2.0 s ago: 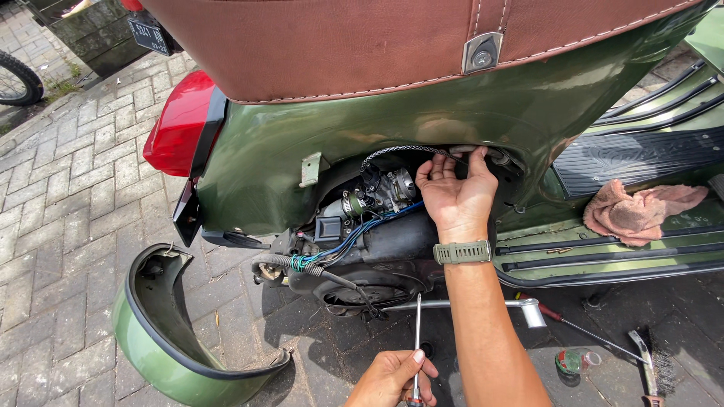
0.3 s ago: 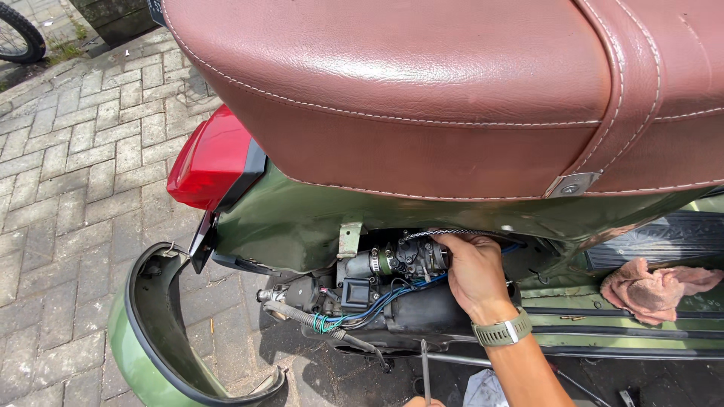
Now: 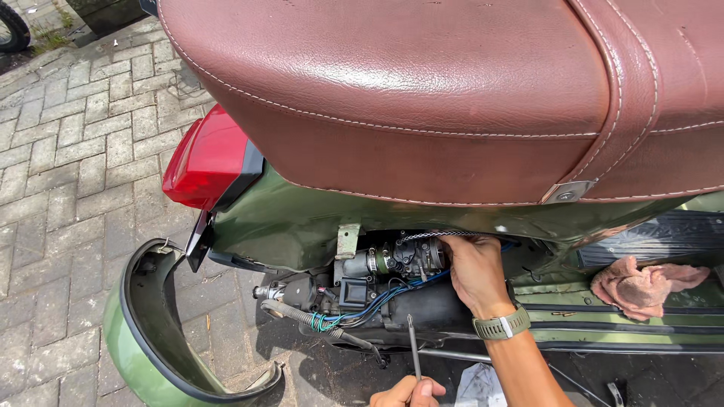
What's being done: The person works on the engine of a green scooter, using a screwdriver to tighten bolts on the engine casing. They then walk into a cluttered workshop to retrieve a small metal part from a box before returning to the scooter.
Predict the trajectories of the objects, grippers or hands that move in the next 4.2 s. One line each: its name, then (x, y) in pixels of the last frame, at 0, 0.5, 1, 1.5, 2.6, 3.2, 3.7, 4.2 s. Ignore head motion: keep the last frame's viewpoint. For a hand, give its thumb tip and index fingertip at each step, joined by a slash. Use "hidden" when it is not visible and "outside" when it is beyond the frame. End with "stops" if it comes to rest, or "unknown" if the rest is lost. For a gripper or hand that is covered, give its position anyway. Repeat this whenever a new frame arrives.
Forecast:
Phillips screwdriver with red and black handle: hidden (411, 351) (436, 345) (434, 375) (428, 346) (424, 345) (543, 400) (673, 360)
right hand: (434, 230)/(437, 217) (429, 231)/(433, 227) (437, 233)/(440, 232) (435, 233)/(434, 227) (453, 227)/(438, 235) (445, 236)/(447, 257) (638, 233)/(625, 223) (612, 197)/(604, 202)

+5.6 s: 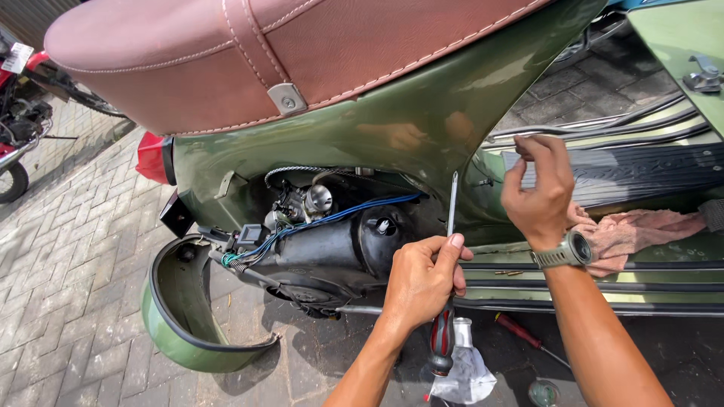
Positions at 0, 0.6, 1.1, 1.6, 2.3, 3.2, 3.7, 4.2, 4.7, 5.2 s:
Phillips screwdriver with red and black handle: (447, 277) (216, 294) (160, 285) (242, 271) (251, 263) (222, 251) (206, 265) (186, 266) (174, 264) (178, 265)
gray spark plug cable with orange band and black cap: hidden (315, 311) (320, 306) (322, 278) (321, 278) (322, 289) stops
left hand: (456, 241)/(470, 263) (212, 264)/(239, 276) (149, 257)/(187, 269) (239, 243)/(266, 262) (251, 238)/(275, 255) (219, 219)/(247, 233) (196, 238)/(226, 249) (175, 237)/(205, 247) (164, 237)/(195, 247) (168, 238)/(197, 246)
right hand: (515, 161)/(505, 146) (327, 343)/(338, 325) (357, 331)/(364, 322) (396, 239)/(376, 223) (380, 223)/(367, 219) (375, 234)/(368, 225) (308, 212)/(322, 190) (251, 210)/(295, 201) stops

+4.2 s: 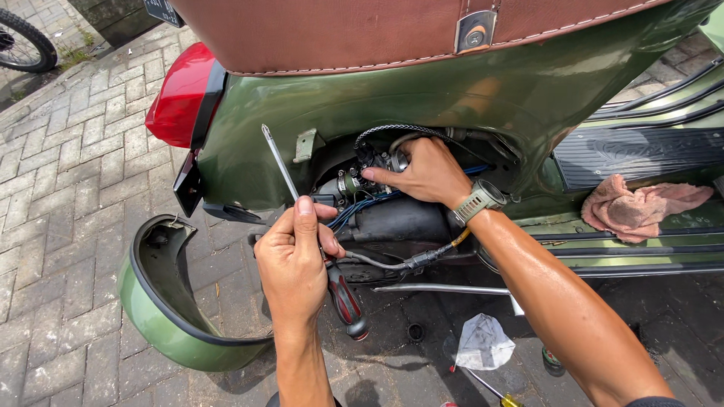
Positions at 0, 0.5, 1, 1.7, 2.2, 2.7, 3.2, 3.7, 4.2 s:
Phillips screwdriver with red and black handle: (315, 235) (298, 233) (301, 235) (329, 234) (527, 265) (533, 278) (506, 267) (504, 266) (493, 278)
left hand: (302, 199)/(333, 213) (287, 200)/(319, 212) (290, 200)/(321, 212) (325, 203)/(355, 218) (538, 262)/(543, 272) (545, 282)/(556, 276) (520, 268)/(535, 281) (519, 266)/(531, 278) (500, 281)/(502, 295)
right hand: (359, 171)/(390, 165) (358, 170)/(390, 168) (357, 169)/(390, 168) (427, 161)/(420, 160) (543, 275)/(526, 265) (527, 316)/(531, 289) (556, 238)/(574, 243) (558, 240)/(564, 241) (556, 237)/(559, 243)

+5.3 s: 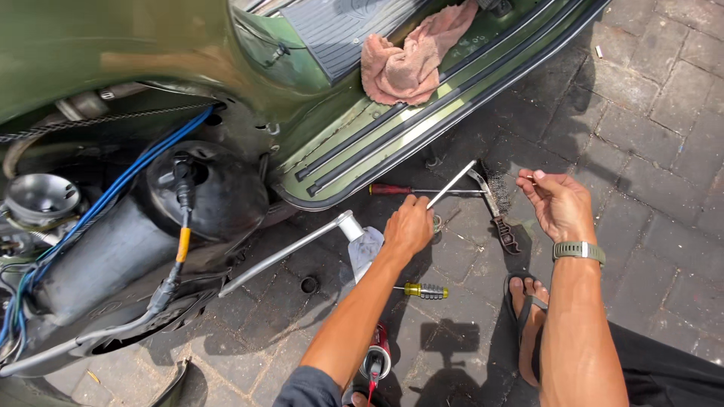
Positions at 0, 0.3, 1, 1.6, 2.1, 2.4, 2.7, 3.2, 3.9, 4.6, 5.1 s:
Phillips screwdriver with red and black handle: (424, 209) (407, 188) (426, 192) hidden hidden hidden hidden hidden hidden hidden hidden
long screwdriver with red handle: (421, 190) (422, 187) (430, 194) (675, 246) hidden hidden hidden hidden hidden hidden hidden
small thin brass part: (527, 177) (525, 218) hidden hidden hidden hidden hidden hidden hidden hidden hidden
left hand: (430, 214)/(425, 214) (397, 197)/(402, 188) (405, 212)/(403, 201) (624, 366)/(586, 354) unknown
right hand: (534, 177)/(540, 182) (533, 216)/(535, 217) (504, 227)/(497, 220) (660, 217)/(607, 239) unknown

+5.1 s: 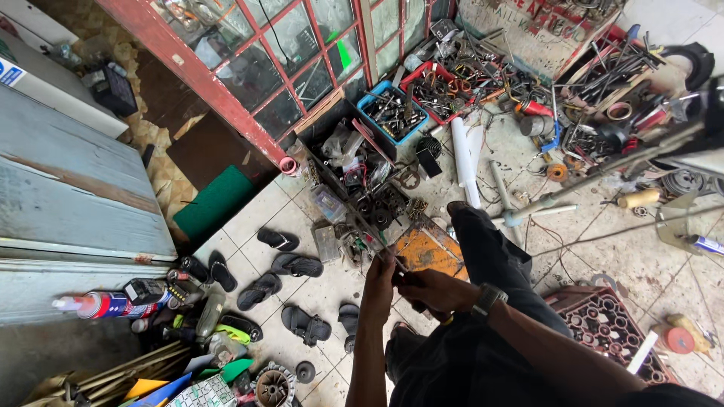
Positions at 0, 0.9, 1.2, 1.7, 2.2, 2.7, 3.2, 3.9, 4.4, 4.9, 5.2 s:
Phillips screwdriver with red and black handle: (390, 271) (415, 89) (401, 105) (398, 111) (397, 108) hidden hidden hidden hidden hidden hidden
long screwdriver with red handle: (407, 275) (423, 126) (407, 126) (405, 129) (402, 137) (402, 137) (402, 137) hidden hidden hidden hidden
left hand: (390, 255)/(397, 249) (379, 109)/(382, 111) (378, 117)/(380, 117) (386, 135)/(390, 136) (379, 152)/(382, 153) (377, 181)/(380, 183) (395, 156)/(399, 158) (341, 150)/(371, 147) (367, 145)/(399, 144) (449, 272)/(458, 276) outside
right hand: (400, 285)/(414, 298) (419, 122)/(426, 127) (405, 130)/(412, 134) (400, 132)/(408, 130) (425, 158)/(421, 159) (422, 207)/(422, 208) (423, 210)/(423, 210) (373, 137)/(363, 135) (404, 153)/(404, 133) (540, 310)/(534, 300) outside

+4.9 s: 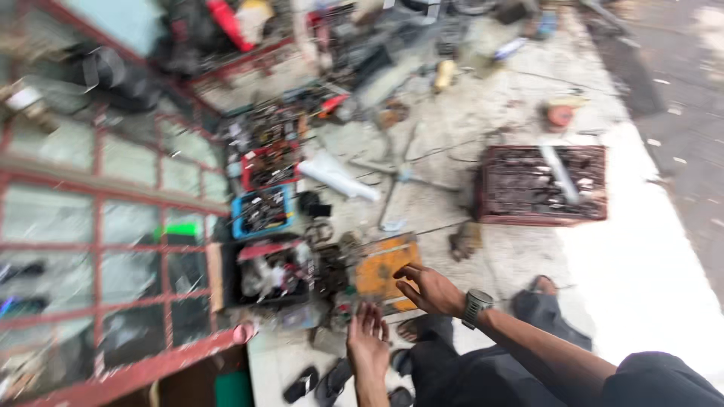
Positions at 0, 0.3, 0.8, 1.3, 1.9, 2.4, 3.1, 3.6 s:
left hand: (354, 315)/(364, 307) (572, 232)/(581, 231) outside outside outside outside outside outside
right hand: (398, 287)/(395, 280) (709, 245)/(677, 240) outside outside outside outside outside outside

